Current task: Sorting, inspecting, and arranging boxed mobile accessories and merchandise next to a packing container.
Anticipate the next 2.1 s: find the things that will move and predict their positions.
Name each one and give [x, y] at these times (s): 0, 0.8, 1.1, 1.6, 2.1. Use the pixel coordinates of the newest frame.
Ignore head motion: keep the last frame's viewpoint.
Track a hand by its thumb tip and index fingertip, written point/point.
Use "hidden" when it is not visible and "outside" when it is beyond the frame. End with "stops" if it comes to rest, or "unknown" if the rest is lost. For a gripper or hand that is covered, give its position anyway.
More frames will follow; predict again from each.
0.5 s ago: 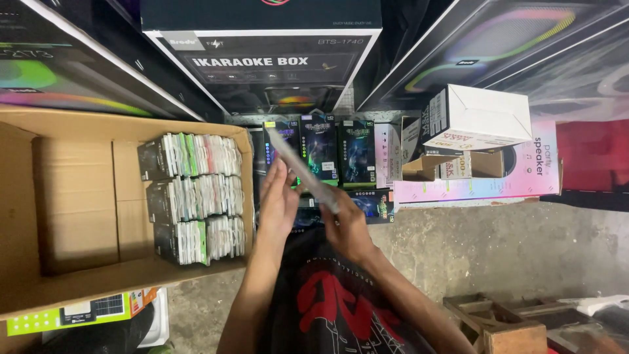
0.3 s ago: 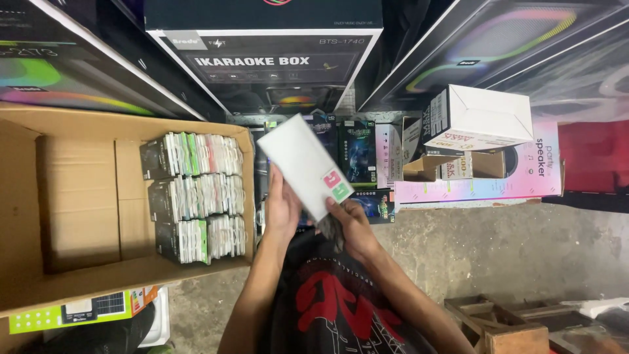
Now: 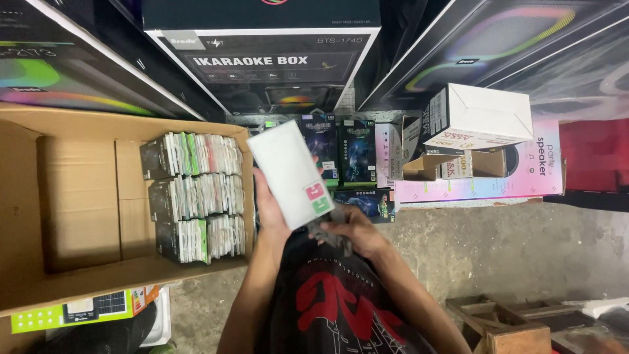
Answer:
flat white screen protector package: [290, 174] [304, 186] [292, 187] [304, 194] [172, 173]
dark gray wiping cloth: [329, 228] [284, 192] [293, 219] [356, 230] [356, 226]
left hand: [250, 167]/[300, 148] [277, 173]/[309, 171] [261, 171]/[303, 165] [291, 198]/[256, 152] [152, 188]/[139, 181]
right hand: [324, 220]/[316, 215] [286, 236]/[289, 191] [314, 231]/[293, 212] [346, 206]/[332, 204] [357, 206]/[343, 211]

